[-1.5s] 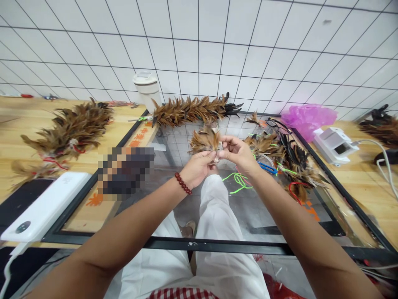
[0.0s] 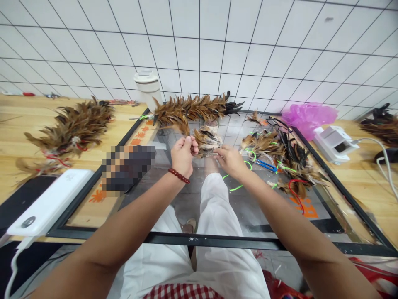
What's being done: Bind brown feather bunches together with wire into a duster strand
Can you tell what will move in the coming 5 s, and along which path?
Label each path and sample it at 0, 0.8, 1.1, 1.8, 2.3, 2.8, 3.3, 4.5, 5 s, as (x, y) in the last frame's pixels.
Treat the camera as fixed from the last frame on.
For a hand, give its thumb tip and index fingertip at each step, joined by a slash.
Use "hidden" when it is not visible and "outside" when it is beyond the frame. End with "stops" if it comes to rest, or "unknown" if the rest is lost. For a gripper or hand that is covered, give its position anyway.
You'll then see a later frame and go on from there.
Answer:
small brown feather bunch: (185, 130) (185, 131) (186, 131) (208, 140) (213, 141) (213, 143) (199, 134) (212, 143) (222, 160)
thin red wire tie: hidden hidden hidden hidden hidden hidden (250, 180) (226, 158) (222, 167)
left hand: (191, 135)/(194, 139) (192, 137)/(194, 140) (195, 137)/(197, 141) (217, 150)/(214, 155) (220, 156)/(219, 160) (220, 156)/(221, 158) (210, 145)/(211, 147) (219, 156)/(220, 159) (225, 161)/(222, 168)
right hand: (217, 156)/(212, 154) (219, 159)/(216, 162) (217, 151)/(218, 153) (215, 156)/(213, 144) (215, 152)/(215, 156) (214, 152)/(214, 148) (233, 156)/(230, 152) (239, 139)/(240, 137) (226, 161)/(223, 159)

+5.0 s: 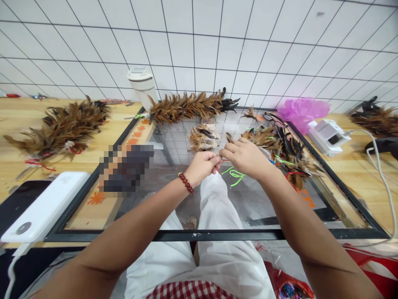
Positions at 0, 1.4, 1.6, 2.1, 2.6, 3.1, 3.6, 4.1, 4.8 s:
small brown feather bunch: (220, 156) (191, 134) (204, 150) (213, 152) (191, 132) (210, 150) (209, 159) (207, 144) (210, 152)
thin red wire tie: (221, 163) (221, 171) (227, 185) (227, 185) (227, 185) (227, 185) (227, 185) (227, 185) (217, 154)
left hand: (224, 156)/(221, 164) (199, 132)/(199, 137) (209, 141)/(210, 146) (217, 150)/(216, 156) (197, 131)/(198, 136) (212, 149)/(213, 155) (221, 152)/(217, 158) (211, 144)/(211, 151) (212, 150)/(214, 158)
right hand: (224, 156)/(221, 155) (220, 155)/(216, 156) (222, 152)/(217, 153) (221, 150)/(217, 143) (216, 160)/(213, 159) (218, 154)/(213, 155) (218, 151)/(213, 144) (214, 167)/(217, 164) (223, 155)/(221, 156)

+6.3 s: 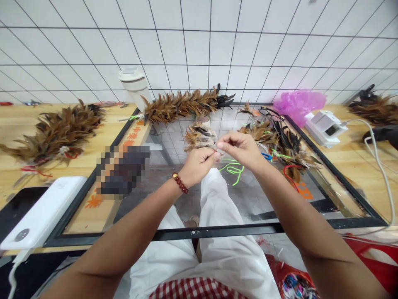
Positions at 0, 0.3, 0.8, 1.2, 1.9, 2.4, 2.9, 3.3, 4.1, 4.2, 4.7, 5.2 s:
small brown feather bunch: (215, 152) (206, 152) (205, 164) (211, 155) (211, 153) (206, 150) (207, 151) (208, 151) (205, 147) (204, 146) (206, 149) (197, 139)
thin red wire tie: (216, 149) (212, 145) (214, 148) (212, 151) (213, 148) (210, 147) (210, 147) (210, 146) (207, 147) (206, 146) (206, 147) (210, 149)
left hand: (221, 155)/(218, 164) (214, 144)/(214, 150) (216, 147)/(214, 154) (215, 157)/(213, 164) (217, 151)/(218, 160) (214, 150)/(213, 152) (210, 148)/(213, 148) (209, 148)/(211, 147) (203, 140)/(200, 144) (202, 139)/(199, 142) (203, 142)/(204, 143) (202, 140)/(196, 131)
right hand: (219, 144)/(218, 146) (218, 145)/(213, 142) (217, 145)/(219, 148) (213, 151)/(215, 153) (215, 147)/(217, 152) (215, 151)/(211, 151) (213, 151)/(211, 153) (211, 145)/(211, 149) (214, 152)/(215, 158) (213, 152)/(215, 158) (213, 154)/(212, 157) (210, 148)/(211, 151)

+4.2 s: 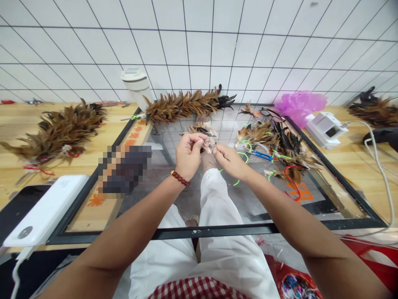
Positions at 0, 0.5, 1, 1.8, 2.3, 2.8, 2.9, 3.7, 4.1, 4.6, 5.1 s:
small brown feather bunch: (206, 146) (207, 149) (199, 138) (195, 138) (194, 139) (195, 140) (193, 139) (211, 136) (204, 137) (200, 140) (198, 138)
thin red wire tie: (207, 146) (208, 147) (212, 149) (209, 155) (207, 155) (206, 157) (205, 157) (214, 151) (213, 150) stops
left hand: (204, 139)/(200, 142) (205, 142)/(205, 143) (204, 139)/(198, 131) (210, 142)/(207, 143) (210, 140)/(207, 144) (212, 144)/(206, 148) (210, 141)/(205, 145) (215, 148)/(211, 153) (214, 151)/(213, 157) (213, 152)/(213, 158) (209, 146)/(210, 153)
right hand: (214, 152)/(217, 158) (214, 154)/(213, 156) (212, 148)/(212, 151) (208, 158)/(210, 154) (208, 158)/(210, 152) (208, 162)/(210, 158) (208, 161)/(207, 149) (214, 149)/(216, 153) (215, 149)/(213, 150) (214, 151)/(213, 152) (211, 149)/(217, 141)

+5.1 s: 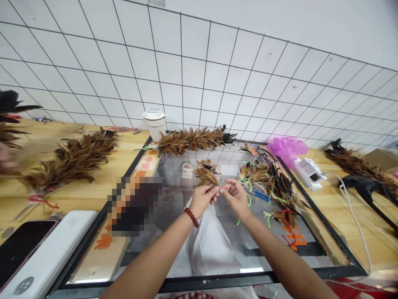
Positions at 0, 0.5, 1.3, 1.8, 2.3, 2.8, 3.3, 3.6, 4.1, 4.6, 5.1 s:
small brown feather bunch: (209, 178) (209, 176) (220, 181) (216, 181) (214, 177) (214, 177) (216, 179) (213, 176) (216, 182) (223, 181) (273, 171)
left hand: (219, 187)/(218, 193) (219, 188)/(216, 194) (214, 185)/(216, 190) (222, 193)/(217, 192) (221, 190)/(212, 185) (222, 190)/(211, 183) (221, 193)/(211, 185) (220, 191)/(211, 184) (220, 195)/(211, 189) (222, 194)/(215, 186) (221, 191)/(215, 184)
right hand: (220, 190)/(225, 182) (218, 193)/(222, 185) (224, 189)/(223, 194) (222, 190)/(220, 193) (224, 187)/(224, 189) (227, 187)/(226, 188) (229, 187)/(227, 189) (227, 189)/(226, 192) (223, 185)/(223, 190) (228, 185)/(229, 187) (268, 176)/(273, 172)

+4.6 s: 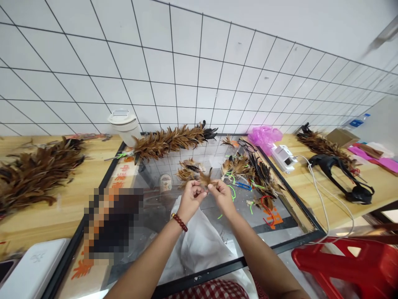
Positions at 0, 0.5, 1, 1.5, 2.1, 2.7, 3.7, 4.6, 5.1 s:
small brown feather bunch: (206, 179) (252, 163) hidden hidden hidden hidden hidden hidden hidden
small pale brown feather tuft: hidden hidden (195, 181) (193, 181) (194, 176) (173, 173) (170, 156) (186, 156) (193, 160)
left hand: (207, 193)/(199, 185) (205, 190)/(199, 183) (186, 180)/(182, 181) (187, 181)/(184, 182) (197, 183)/(197, 183) (179, 177)/(177, 180) (175, 159)/(173, 163) (190, 163)/(189, 165) (195, 167)/(196, 169)
right hand: (211, 183)/(213, 185) (248, 169)/(253, 163) (204, 183)/(200, 182) (202, 183)/(200, 185) (193, 182)/(196, 184) (193, 189)/(186, 188) (193, 170)/(191, 168) (197, 164)/(197, 166) (195, 166)/(194, 166)

